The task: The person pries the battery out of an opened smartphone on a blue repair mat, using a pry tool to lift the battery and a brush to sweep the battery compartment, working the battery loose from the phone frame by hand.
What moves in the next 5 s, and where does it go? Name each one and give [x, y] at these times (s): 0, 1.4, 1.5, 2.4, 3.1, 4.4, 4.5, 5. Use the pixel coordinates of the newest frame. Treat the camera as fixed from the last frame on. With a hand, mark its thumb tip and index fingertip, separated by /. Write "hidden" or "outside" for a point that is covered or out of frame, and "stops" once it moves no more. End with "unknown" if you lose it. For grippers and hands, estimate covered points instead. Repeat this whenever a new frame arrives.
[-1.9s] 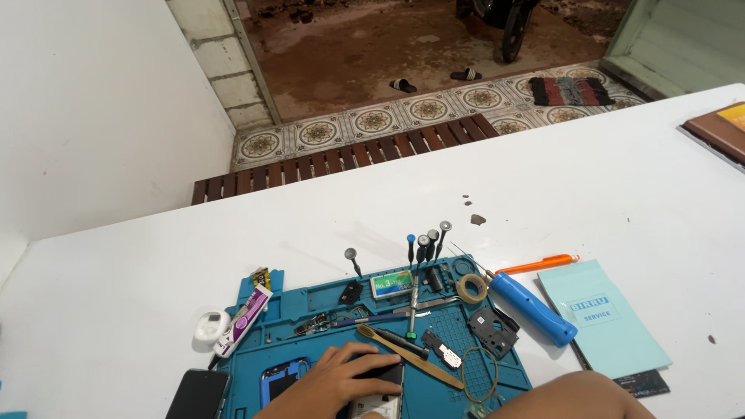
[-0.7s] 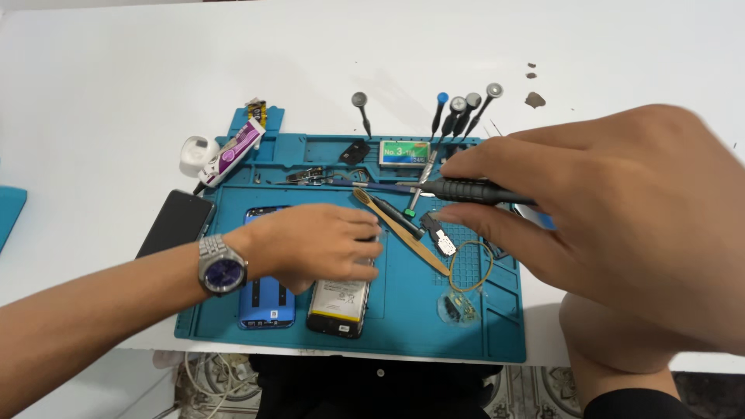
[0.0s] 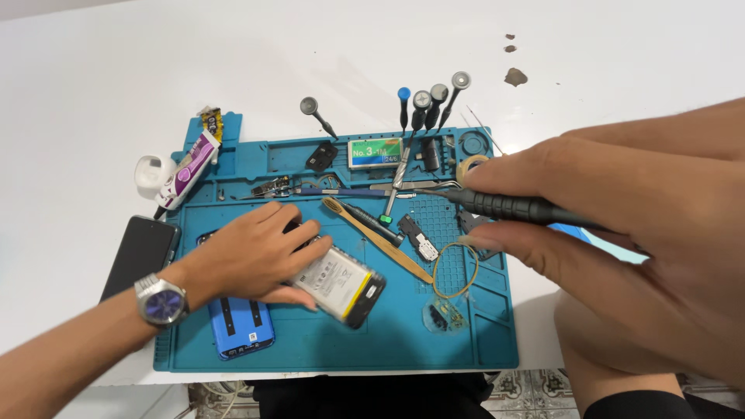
opened smartphone with exposed battery: [326, 275] [314, 265] stops
left hand: [318, 310]/[322, 239] [408, 357]/[407, 310] [408, 354]/[412, 306] [408, 346]/[412, 307] [412, 363]/[413, 315] [397, 363]/[404, 317] [397, 359]/[404, 316] [394, 355]/[403, 313]
right hand: [498, 242]/[482, 180] [330, 232]/[360, 226] [333, 235]/[364, 228] [329, 237]/[365, 232] [347, 241]/[349, 232] [366, 252]/[352, 228] [362, 249]/[366, 231] [346, 253]/[356, 207]

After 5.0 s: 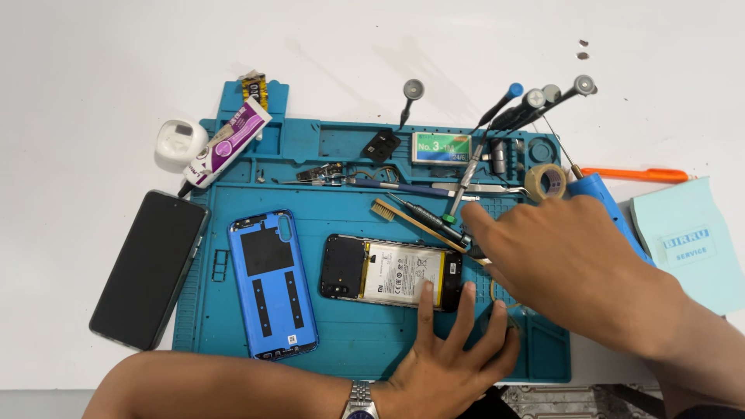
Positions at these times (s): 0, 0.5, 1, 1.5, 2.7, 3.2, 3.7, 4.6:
left hand: [494, 377]/[508, 333] [483, 392]/[505, 339] [487, 399]/[503, 340] [475, 399]/[503, 335] [471, 406]/[505, 341] [499, 417]/[494, 320] [496, 418]/[488, 328] [487, 415]/[498, 319]
right hand: [481, 270]/[489, 219] [476, 270]/[494, 237] [483, 269]/[506, 257] [478, 256]/[498, 241] [502, 281]/[496, 249] [529, 305]/[582, 289] [515, 321]/[556, 312] [478, 267]/[503, 271]

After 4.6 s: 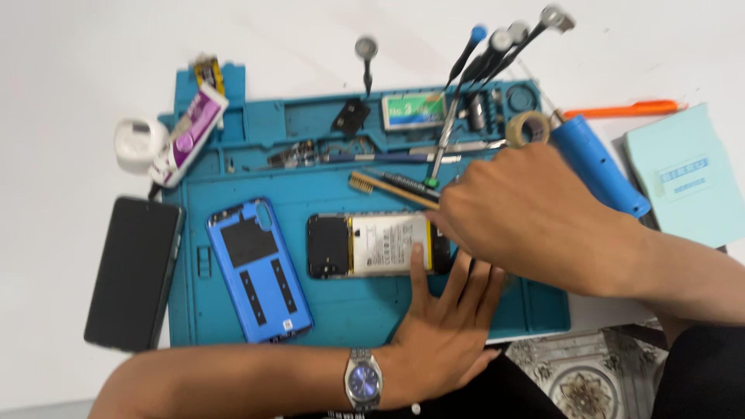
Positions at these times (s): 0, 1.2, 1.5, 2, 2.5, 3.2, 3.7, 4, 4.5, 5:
left hand: [492, 361]/[493, 268] [490, 363]/[498, 272] [495, 365]/[498, 273] [500, 366]/[497, 281] [497, 365]/[500, 277] [493, 367]/[501, 287] [490, 369]/[531, 297] [490, 369]/[532, 297] [489, 366]/[523, 304] [490, 365]/[523, 305]
right hand: [466, 218]/[491, 218] [460, 241]/[467, 204] [517, 264]/[551, 230] [503, 282]/[533, 261] [509, 242]/[517, 231] [491, 259]/[501, 247] [488, 254]/[486, 234] [493, 257]/[487, 239] [484, 262]/[474, 240] [488, 265]/[494, 254]

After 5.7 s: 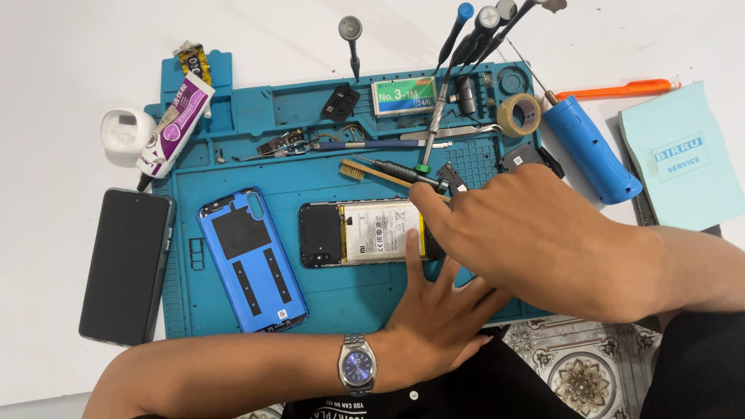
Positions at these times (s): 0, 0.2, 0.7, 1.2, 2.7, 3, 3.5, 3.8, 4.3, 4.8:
left hand: [483, 348]/[516, 285] [483, 347]/[515, 283] [488, 348]/[515, 274] [493, 347]/[501, 263] [484, 361]/[519, 301] [485, 359]/[519, 300] [484, 363]/[516, 309] stops
right hand: [483, 249]/[437, 187] [473, 243]/[444, 188] [518, 239]/[495, 208] [553, 238]/[566, 235] [495, 256]/[493, 243] [497, 252]/[487, 240] [485, 261]/[496, 262] [481, 266]/[463, 244] [490, 264]/[489, 256] [478, 275]/[499, 254]

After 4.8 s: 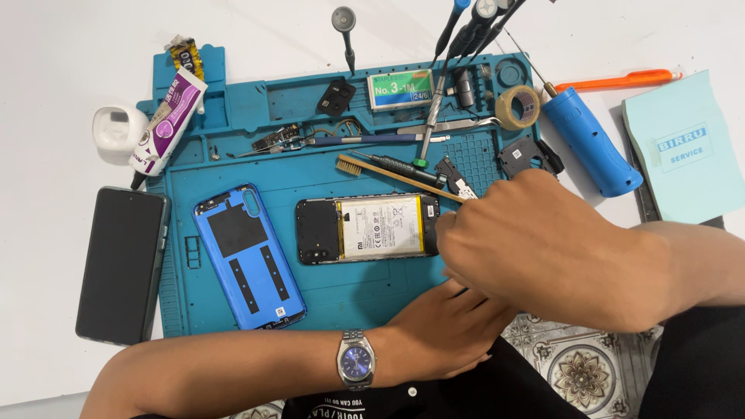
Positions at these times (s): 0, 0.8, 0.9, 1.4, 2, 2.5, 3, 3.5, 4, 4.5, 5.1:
dark precision screwdriver with ribbed grip: hidden hidden hidden [527, 233] [516, 242] [507, 239] [441, 248] [437, 248] hidden hidden hidden
left hand: [483, 358]/[518, 302] [483, 359]/[516, 305] [483, 359]/[517, 303] [513, 353]/[526, 273] [514, 332]/[501, 243] [509, 346]/[531, 272] [481, 360]/[507, 320] [480, 354]/[500, 319] [480, 356]/[504, 320] [486, 350]/[500, 321] [481, 359]/[500, 322]
right hand: [477, 268]/[498, 247] [494, 262]/[477, 226] [504, 261]/[478, 232] [547, 257]/[562, 228] [545, 267]/[557, 238] [548, 271]/[547, 237] [515, 265]/[475, 234] [505, 264]/[490, 241] [462, 283]/[466, 249] [463, 275]/[485, 247] [480, 286]/[474, 242]

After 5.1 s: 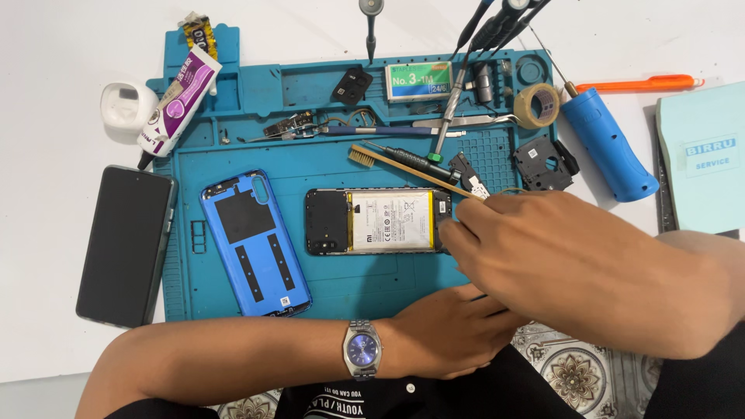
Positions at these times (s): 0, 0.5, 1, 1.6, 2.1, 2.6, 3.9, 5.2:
dark precision screwdriver with ribbed grip: hidden [503, 235] [524, 240] [520, 218] [488, 237] hidden [389, 225] [367, 195]
left hand: [484, 359]/[505, 323] [500, 368]/[521, 324] [523, 324]/[516, 250] [518, 323]/[510, 235] [496, 349]/[512, 320] [488, 343]/[515, 315] [472, 367]/[490, 332] [470, 365]/[481, 332]
right hand: [490, 287]/[487, 242] [543, 270]/[527, 234] [546, 266]/[554, 235] [543, 250]/[538, 214] [522, 261]/[510, 226] [498, 265]/[493, 230] [401, 243]/[389, 215] [369, 214]/[377, 183]

